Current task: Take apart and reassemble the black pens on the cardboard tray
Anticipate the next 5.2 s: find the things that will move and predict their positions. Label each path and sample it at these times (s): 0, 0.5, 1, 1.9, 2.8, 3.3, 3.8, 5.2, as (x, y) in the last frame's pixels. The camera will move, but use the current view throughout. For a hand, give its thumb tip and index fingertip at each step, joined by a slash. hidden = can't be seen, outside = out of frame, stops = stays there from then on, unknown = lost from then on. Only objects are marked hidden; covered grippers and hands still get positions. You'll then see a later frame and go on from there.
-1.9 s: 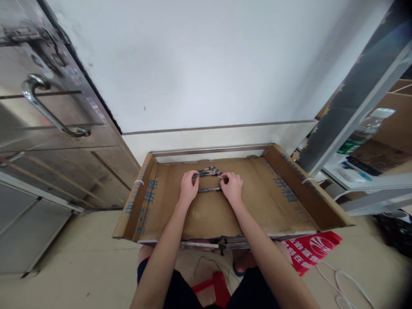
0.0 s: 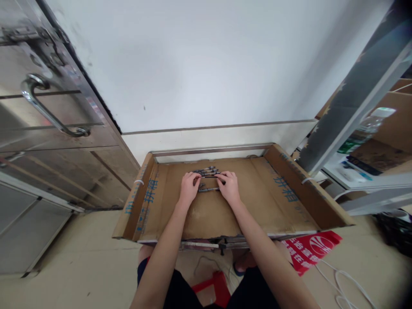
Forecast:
black pen barrel: (202, 175) (197, 173) (195, 175) (194, 174) (198, 175) (198, 175) (200, 174) (197, 175)
left hand: (200, 178)/(202, 178) (194, 174)/(196, 176) (197, 174)/(197, 179) (196, 175)/(197, 170) (198, 175)/(199, 175) (199, 176)/(201, 175) (201, 177)/(201, 173) (199, 178)/(201, 178)

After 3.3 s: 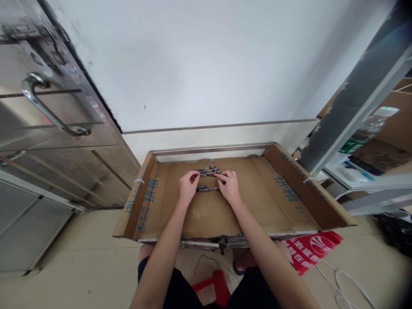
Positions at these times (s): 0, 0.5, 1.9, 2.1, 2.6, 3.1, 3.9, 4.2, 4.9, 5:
black pen barrel: (198, 174) (201, 173) (197, 175) (195, 174) (189, 170) stops
thin black ink refill: hidden hidden (213, 169) (212, 168) (215, 165) (213, 170) hidden hidden (205, 181) (206, 182)
left hand: (199, 176)/(201, 175) (201, 176)/(202, 172) (199, 177)/(201, 177) (198, 175)/(199, 174) (193, 171)/(190, 167) (188, 168)/(187, 167) (190, 168)/(189, 166) (189, 169)/(188, 167) (187, 169)/(186, 171) (188, 169)/(186, 172)

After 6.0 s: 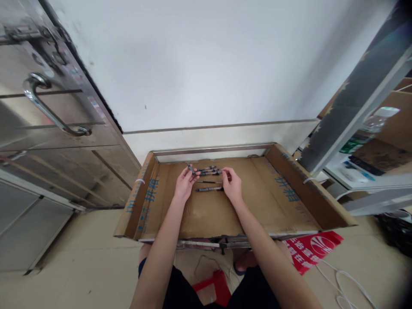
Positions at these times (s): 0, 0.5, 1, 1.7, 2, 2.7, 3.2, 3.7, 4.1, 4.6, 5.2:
black pen barrel: (191, 169) (191, 170) (190, 170) (188, 170) (189, 169) (182, 169) (177, 170) (172, 222) hidden hidden hidden
black and clear pen grip section: (227, 174) (227, 172) (223, 171) (231, 164) (232, 165) (232, 168) (232, 168) (255, 211) hidden hidden hidden
left hand: (192, 171)/(192, 166) (192, 170)/(192, 167) (194, 170)/(191, 169) (193, 170)/(190, 169) (193, 170)/(189, 169) (185, 169)/(184, 168) (181, 172)/(180, 170) (180, 229)/(179, 222) (177, 239)/(177, 232) (172, 241)/(178, 237) (170, 243)/(178, 240)
right hand: (224, 172)/(222, 171) (228, 170)/(224, 167) (224, 172)/(221, 166) (230, 164)/(231, 162) (231, 167)/(232, 165) (231, 169)/(232, 167) (232, 170)/(233, 168) (248, 213)/(248, 212) (252, 236)/(249, 230) (252, 239)/(242, 231) (250, 242)/(237, 229)

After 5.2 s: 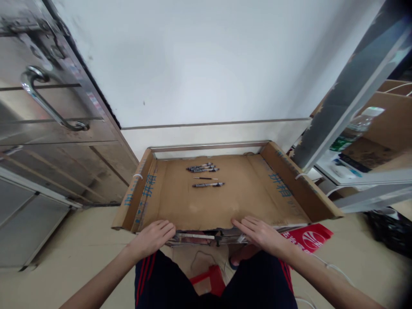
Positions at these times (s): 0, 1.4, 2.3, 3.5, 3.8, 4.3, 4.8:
black and clear pen grip section: hidden (233, 160) (226, 165) (227, 165) (227, 165) (229, 163) (225, 163)
left hand: (167, 235)/(175, 232) (186, 165)/(187, 160) (190, 168)/(189, 164) stops
right hand: (243, 234)/(231, 222) (232, 162)/(229, 158) (223, 166)/(223, 163) (224, 167)/(223, 163) (224, 167)/(223, 163) (227, 164)/(224, 161) (222, 166)/(222, 163)

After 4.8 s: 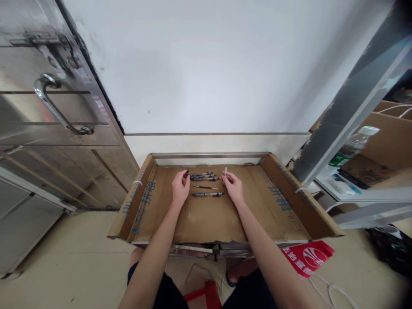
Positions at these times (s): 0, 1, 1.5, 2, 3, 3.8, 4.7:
black pen barrel: (186, 173) (186, 182) (186, 181) (186, 181) (185, 180) (187, 182) (189, 179)
black and clear pen grip section: (225, 173) (228, 183) (227, 183) (226, 183) (228, 182) (227, 185) (221, 180)
left hand: (189, 176)/(189, 172) (189, 184)/(190, 179) (190, 184)/(189, 180) (190, 184)/(189, 180) (187, 183)/(189, 178) (190, 184)/(191, 181) (190, 185)/(194, 180)
right hand: (222, 176)/(222, 173) (225, 184)/(222, 180) (225, 185)/(222, 180) (224, 185)/(221, 180) (228, 184)/(225, 178) (225, 185)/(222, 181) (223, 184)/(218, 180)

